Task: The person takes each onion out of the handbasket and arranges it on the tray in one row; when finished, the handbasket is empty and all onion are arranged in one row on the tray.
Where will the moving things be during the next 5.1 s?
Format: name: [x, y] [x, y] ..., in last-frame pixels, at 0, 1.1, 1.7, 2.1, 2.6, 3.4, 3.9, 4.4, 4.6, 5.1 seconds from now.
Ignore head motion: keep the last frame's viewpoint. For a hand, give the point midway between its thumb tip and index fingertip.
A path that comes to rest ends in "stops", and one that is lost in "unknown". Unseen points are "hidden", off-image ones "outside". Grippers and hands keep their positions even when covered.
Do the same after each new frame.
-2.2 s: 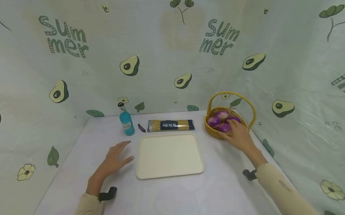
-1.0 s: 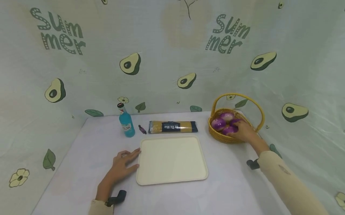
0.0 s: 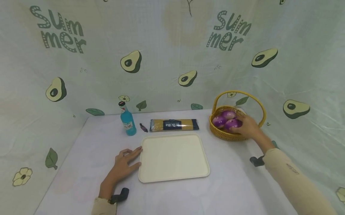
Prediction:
purple onion: [232, 125] [231, 123] [225, 124] [221, 124] [217, 126] [209, 129] [206, 130] [202, 131] [201, 132] [197, 133]
right hand: [236, 124] [234, 122] [229, 123] [225, 124] [220, 126] [213, 128] [209, 130] [205, 131] [204, 132] [200, 133]

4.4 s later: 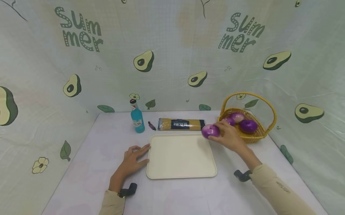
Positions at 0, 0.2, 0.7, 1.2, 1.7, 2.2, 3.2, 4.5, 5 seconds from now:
purple onion: [211, 131] [210, 132] [206, 133] [202, 134] [199, 135] [196, 135] [189, 136] [180, 136] [178, 136]
right hand: [214, 132] [212, 132] [209, 133] [205, 134] [201, 135] [197, 135] [191, 136] [182, 136] [179, 136]

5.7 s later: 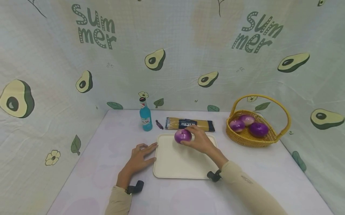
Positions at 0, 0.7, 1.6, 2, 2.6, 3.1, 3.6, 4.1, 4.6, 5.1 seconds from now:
purple onion: [183, 137] [181, 137] [176, 137] [174, 137] [171, 137] [168, 137] [166, 137] [164, 136] [162, 134] [165, 135]
right hand: [184, 137] [181, 138] [176, 137] [174, 137] [171, 137] [168, 137] [166, 137] stops

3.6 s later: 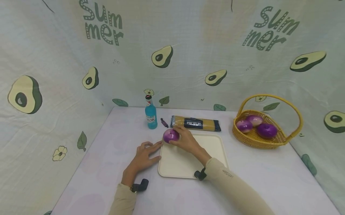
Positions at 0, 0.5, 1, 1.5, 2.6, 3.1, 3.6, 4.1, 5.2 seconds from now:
right hand: [171, 136] [170, 134] [168, 133] [171, 134] [206, 134] [225, 131] [239, 127] [249, 125] [250, 126]

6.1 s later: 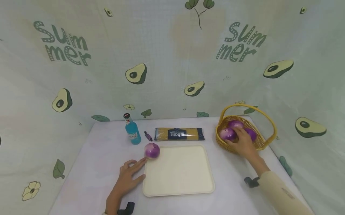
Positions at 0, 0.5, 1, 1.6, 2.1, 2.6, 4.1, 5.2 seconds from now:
purple onion: [227, 134] [225, 133] [219, 132] [206, 137] [195, 141] [189, 141] [175, 145] [170, 147]
right hand: [232, 136] [230, 135] [223, 135] [209, 140] [199, 144] [192, 144] [178, 147] [172, 149]

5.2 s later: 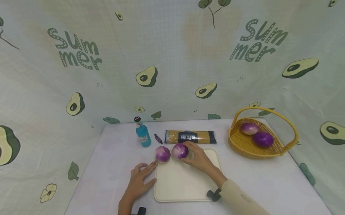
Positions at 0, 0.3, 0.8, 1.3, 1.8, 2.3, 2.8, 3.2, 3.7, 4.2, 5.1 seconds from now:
right hand: [183, 154] [182, 154] [181, 154] [192, 150] [214, 145] [234, 141] [250, 138] [257, 135] [260, 135] [263, 136] [264, 138]

